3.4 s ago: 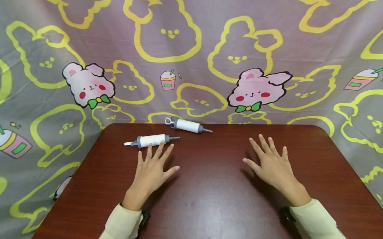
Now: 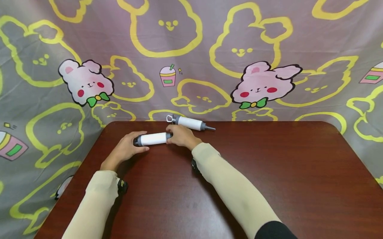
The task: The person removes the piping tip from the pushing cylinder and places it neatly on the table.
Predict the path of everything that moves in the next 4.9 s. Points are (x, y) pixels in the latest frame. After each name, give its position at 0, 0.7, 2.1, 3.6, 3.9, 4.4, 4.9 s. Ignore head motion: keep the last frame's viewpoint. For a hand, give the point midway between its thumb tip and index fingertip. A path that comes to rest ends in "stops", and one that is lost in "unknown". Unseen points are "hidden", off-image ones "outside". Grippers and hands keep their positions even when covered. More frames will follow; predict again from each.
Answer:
white piping cylinder with gray end and ring plunger: (153, 139) (153, 139) (161, 139) (206, 137) (212, 138) stops
gray piping tip with screw collar: (169, 137) (169, 137) (180, 136) (229, 135) (235, 137) (238, 137) (239, 138)
left hand: (147, 140) (147, 141) (156, 142) (200, 139) (206, 139) stops
right hand: (165, 137) (165, 138) (175, 138) (224, 137) (231, 138) (233, 139) (234, 140)

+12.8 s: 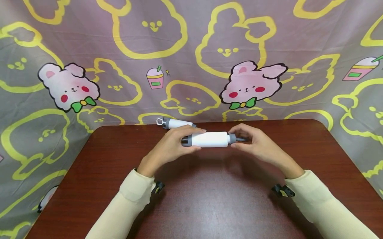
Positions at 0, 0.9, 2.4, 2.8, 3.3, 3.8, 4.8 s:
white piping cylinder with gray end and ring plunger: (208, 139) (205, 140) (183, 143) (177, 143) (171, 143) stops
left hand: (203, 141) (201, 142) (179, 145) (173, 144) (167, 145) stops

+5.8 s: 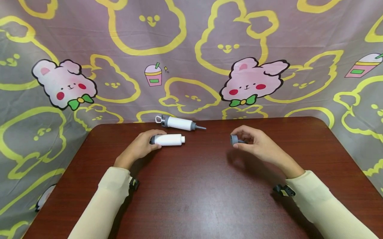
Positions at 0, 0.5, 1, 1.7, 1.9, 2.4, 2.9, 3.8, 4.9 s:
gray piping tip with screw collar: (235, 139) (235, 139) (232, 140) (229, 141) (228, 140) (227, 140) (225, 140) (224, 140) (221, 140)
left hand: (163, 140) (163, 140) (175, 140) (205, 143) (210, 143) (218, 142) (221, 142) (221, 142) (218, 141)
right hand: (232, 141) (232, 141) (230, 142) (227, 143) (225, 142) (223, 142) (222, 143) (222, 143) (228, 144)

